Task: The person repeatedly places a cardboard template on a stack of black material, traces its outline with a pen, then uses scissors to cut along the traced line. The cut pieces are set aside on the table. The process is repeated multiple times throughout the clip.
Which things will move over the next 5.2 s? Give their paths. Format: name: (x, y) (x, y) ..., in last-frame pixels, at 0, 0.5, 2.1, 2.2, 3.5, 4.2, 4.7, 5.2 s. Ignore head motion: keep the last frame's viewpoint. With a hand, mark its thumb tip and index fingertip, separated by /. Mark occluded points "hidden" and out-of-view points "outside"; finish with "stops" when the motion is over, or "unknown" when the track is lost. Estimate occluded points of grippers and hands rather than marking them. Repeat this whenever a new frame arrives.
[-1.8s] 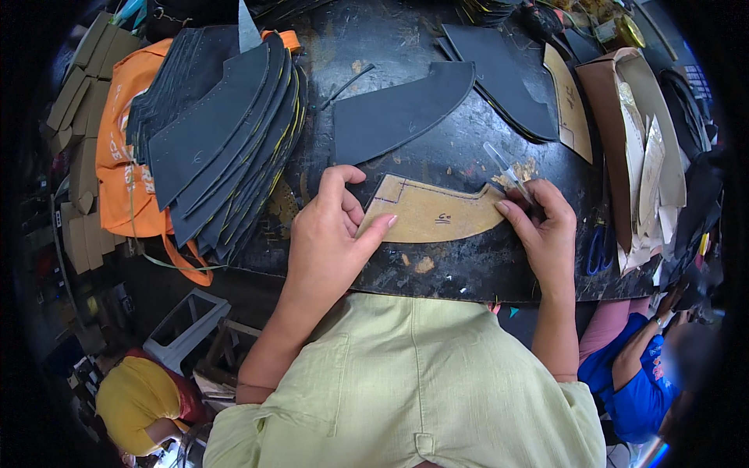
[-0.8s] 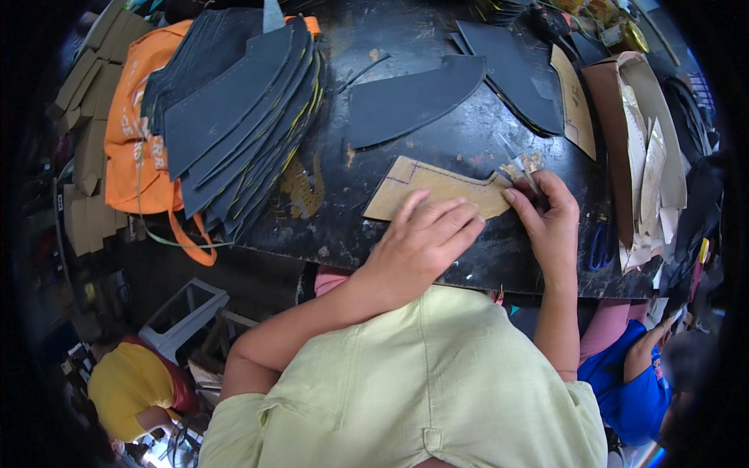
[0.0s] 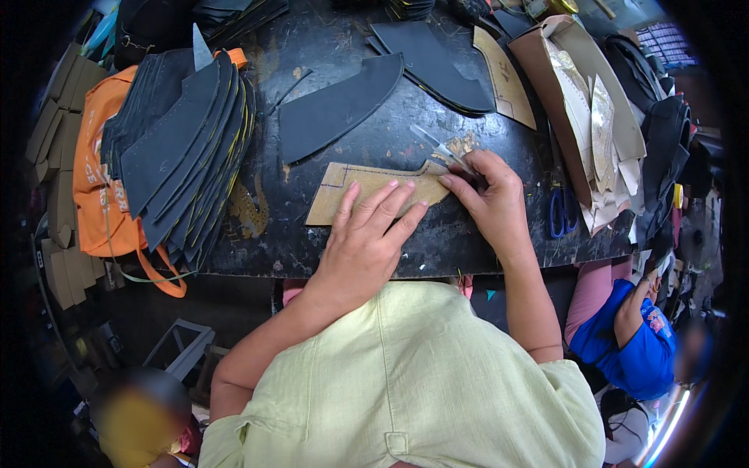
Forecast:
tan cardboard template marked 6: (374, 185) (374, 185) (372, 183) (373, 182) (376, 187) (353, 191) (344, 198) (412, 198)
clear ballpoint pen: (445, 151) (496, 162) (463, 147) (462, 135) (418, 115) (412, 119) (395, 135) (497, 103)
left hand: (391, 239)/(424, 206) (394, 240)/(423, 206) (401, 239)/(423, 206) (401, 239)/(423, 206) (407, 238)/(429, 208) (407, 238)/(430, 208) (408, 241)/(428, 209) (396, 224)/(398, 174)
right hand: (451, 176)/(461, 166) (447, 166)/(453, 164) (418, 155)/(421, 152) (416, 156)/(419, 154) (373, 150)/(375, 149) (363, 163)/(370, 157) (349, 168)/(357, 164) (485, 133)/(479, 122)

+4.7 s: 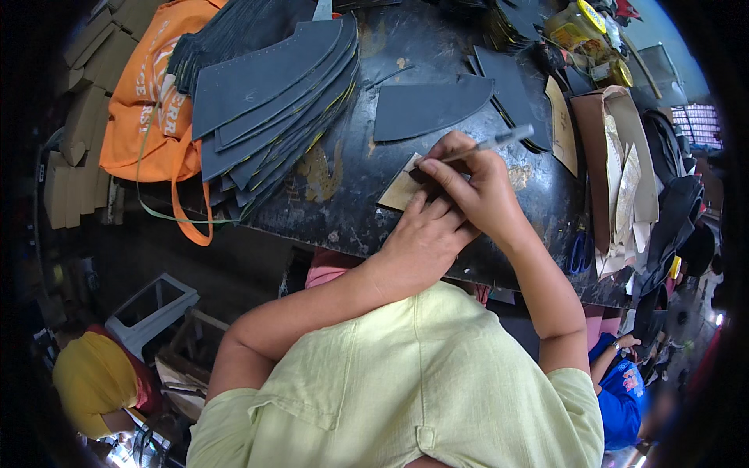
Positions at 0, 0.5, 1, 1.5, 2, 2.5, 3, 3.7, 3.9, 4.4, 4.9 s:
tan cardboard template marked 6: (404, 191) (472, 206) (275, 59) (406, 175) (444, 190) (437, 190) (440, 193) (435, 180) (432, 180) (435, 178) hidden
clear ballpoint pen: (477, 147) (554, 146) (454, 71) (526, 173) (529, 188) (506, 171) (510, 177) (517, 185) (515, 175) (563, 194) (540, 197)
curved black material piece: hidden hidden (263, 96) (264, 77) stops
curved black material piece: (432, 109) (432, 109) (422, 108) (452, 194) hidden hidden hidden hidden hidden hidden hidden
left hand: (452, 245)/(478, 221) (450, 227)/(467, 182) (269, 63)/(259, 37) (378, 156)/(385, 135) (408, 178)/(413, 132) (392, 174)/(385, 136) (393, 181)/(381, 144) (442, 227)/(465, 209) (440, 237)/(475, 214) (451, 239)/(481, 213) unknown
right hand: (429, 163)/(434, 162) (539, 168)/(536, 158) (468, 101)/(474, 70) (509, 184)/(508, 171) (508, 203)/(511, 199) (497, 198)/(507, 195) (501, 201)/(510, 192) (501, 198)/(509, 191) (503, 198)/(511, 189) (542, 183)/(528, 189) (505, 180)/(506, 182)

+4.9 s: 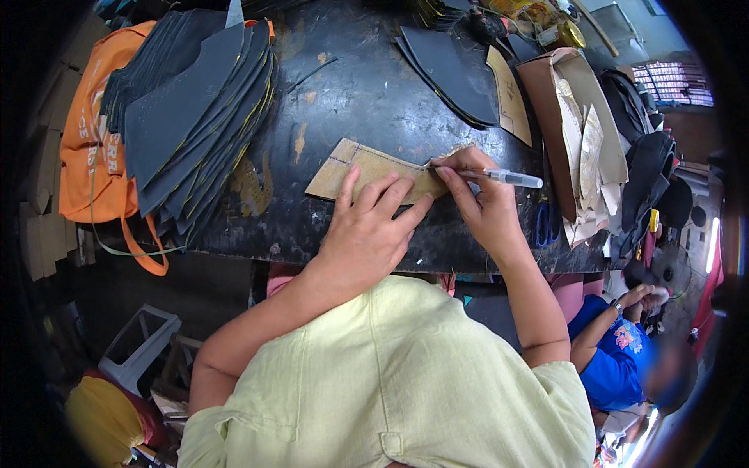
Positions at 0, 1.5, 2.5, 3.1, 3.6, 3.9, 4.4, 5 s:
tan cardboard template marked 6: hidden (371, 172) (353, 171) (349, 172) (378, 170) (383, 180) (409, 159) (440, 136)
clear ballpoint pen: (489, 174) (458, 159) (427, 130) (417, 127) (463, 93) (447, 159) (489, 182) (498, 145)
curved black material piece: hidden hidden hidden hidden hidden hidden (387, 203) (188, 96)
right hand: (448, 161)/(451, 163) (414, 147)/(414, 152) (380, 132)/(384, 132) (366, 148)/(375, 150) (430, 119)/(419, 112) (435, 203)/(459, 174) (466, 184)/(466, 182) (489, 169)/(500, 146)

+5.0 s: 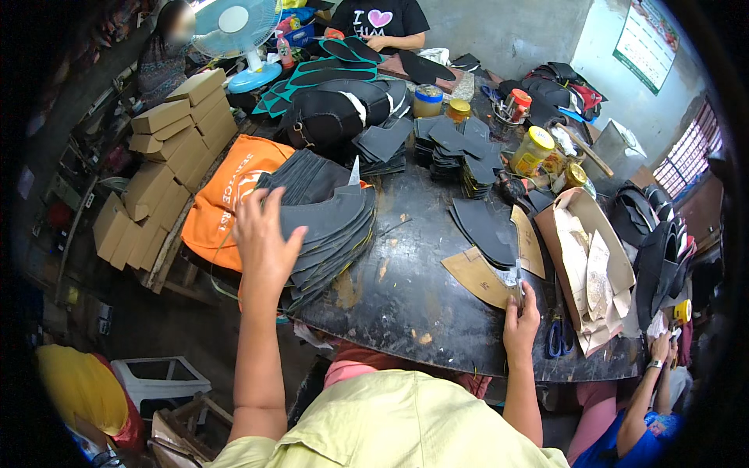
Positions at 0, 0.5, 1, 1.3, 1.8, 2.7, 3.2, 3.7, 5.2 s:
tan cardboard template marked 6: (477, 277) (478, 279) (478, 278) (478, 281) (598, 250) hidden hidden hidden hidden
clear ballpoint pen: (520, 281) (521, 282) (524, 283) (522, 281) (642, 291) (517, 208) (562, 262) (590, 300) (498, 302)
curved black material piece: (322, 218) (344, 210) (318, 220) stops
tan cardboard template marked 5: (528, 243) (528, 243) (528, 243) (528, 243) (528, 243) (519, 256) (531, 306) (536, 318) (440, 316)
small stack of black pieces: (483, 230) (483, 230) (483, 230) (483, 230) (483, 230) (450, 235) (451, 232) (449, 238) (440, 237)
left hand: (305, 230)/(283, 186) (352, 231)/(342, 166) (426, 272)/(429, 233) (428, 293)/(430, 255) (421, 291)/(424, 257) (463, 261)/(468, 231) (455, 254)/(457, 221) (446, 259)/(455, 229) (406, 309)/(402, 285)
right hand: (513, 300)/(521, 281) (511, 297)/(522, 282) (514, 298)/(523, 281) (513, 299)/(524, 280) (610, 301)/(620, 288) (515, 235)/(532, 216) (564, 283)/(570, 267) (579, 314)/(584, 308) (485, 320)/(491, 315)

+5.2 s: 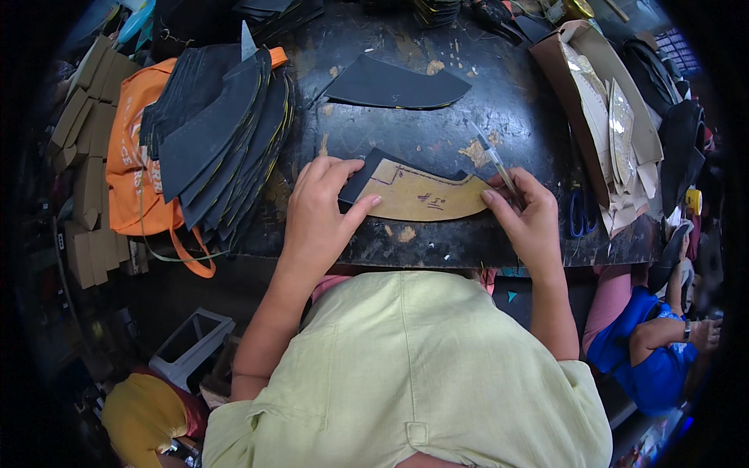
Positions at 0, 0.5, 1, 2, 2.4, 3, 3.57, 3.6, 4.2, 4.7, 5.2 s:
clear ballpoint pen: (499, 166) (472, 165) (472, 165) (472, 165) (473, 165) (524, 168) (507, 185) (513, 181) (512, 154) (500, 158) (474, 177)
tan cardboard template marked 5: (421, 197) (410, 190) (409, 190) (409, 190) (411, 190) (407, 181) (406, 179) (407, 180) (406, 178) (400, 177) (395, 177)
narrow curved black material piece: (374, 164) (410, 211) (411, 211) (411, 212) (412, 212) hidden hidden hidden hidden hidden hidden
left hand: (372, 198)/(358, 165) (357, 188)/(356, 164) (355, 191)/(355, 167) (355, 193)/(356, 167) (367, 198)/(375, 178) (433, 251)/(440, 204) (433, 252)/(442, 204) (432, 253)/(443, 204) (435, 255)/(445, 203) (438, 257)/(446, 203) (441, 260)/(447, 201)
right hand: (485, 194)/(492, 185) (472, 195)/(482, 183) (471, 194)/(482, 184) (473, 194)/(480, 184) (473, 195)/(481, 183) (489, 167)/(484, 171) (475, 168)/(479, 169) (474, 168)/(478, 170) (467, 168)/(472, 170) (450, 170)/(454, 169) (441, 160)/(445, 159)

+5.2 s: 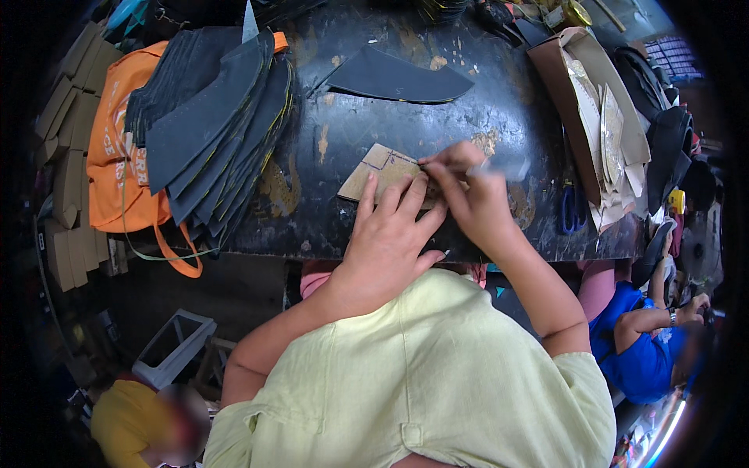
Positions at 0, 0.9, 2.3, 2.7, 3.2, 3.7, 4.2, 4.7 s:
clear ballpoint pen: (474, 173) (450, 151) (415, 134) (509, 69) (469, 58) (495, 128) (588, 127) (528, 88)
tan cardboard template marked 5: (396, 171) (387, 173) (364, 176) (419, 185) (226, 86) (417, 197) (525, 92) (460, 84)
narrow curved black material piece: hidden hidden hidden hidden (406, 217) (415, 211) (422, 206) (213, 120)
left hand: (439, 256)/(447, 196) (437, 259)/(445, 204) (437, 256)/(442, 199) (393, 195)/(390, 133) (191, 133)/(166, 119) (375, 209)/(370, 171) (375, 223)/(366, 187) (155, 132)/(147, 117)
right hand: (442, 154)/(445, 155) (412, 145)/(419, 145) (389, 145)/(394, 141) (489, 89)/(492, 80) (462, 88)/(474, 82) (495, 152)/(490, 126) (567, 133)/(564, 128) (510, 108)/(513, 115)

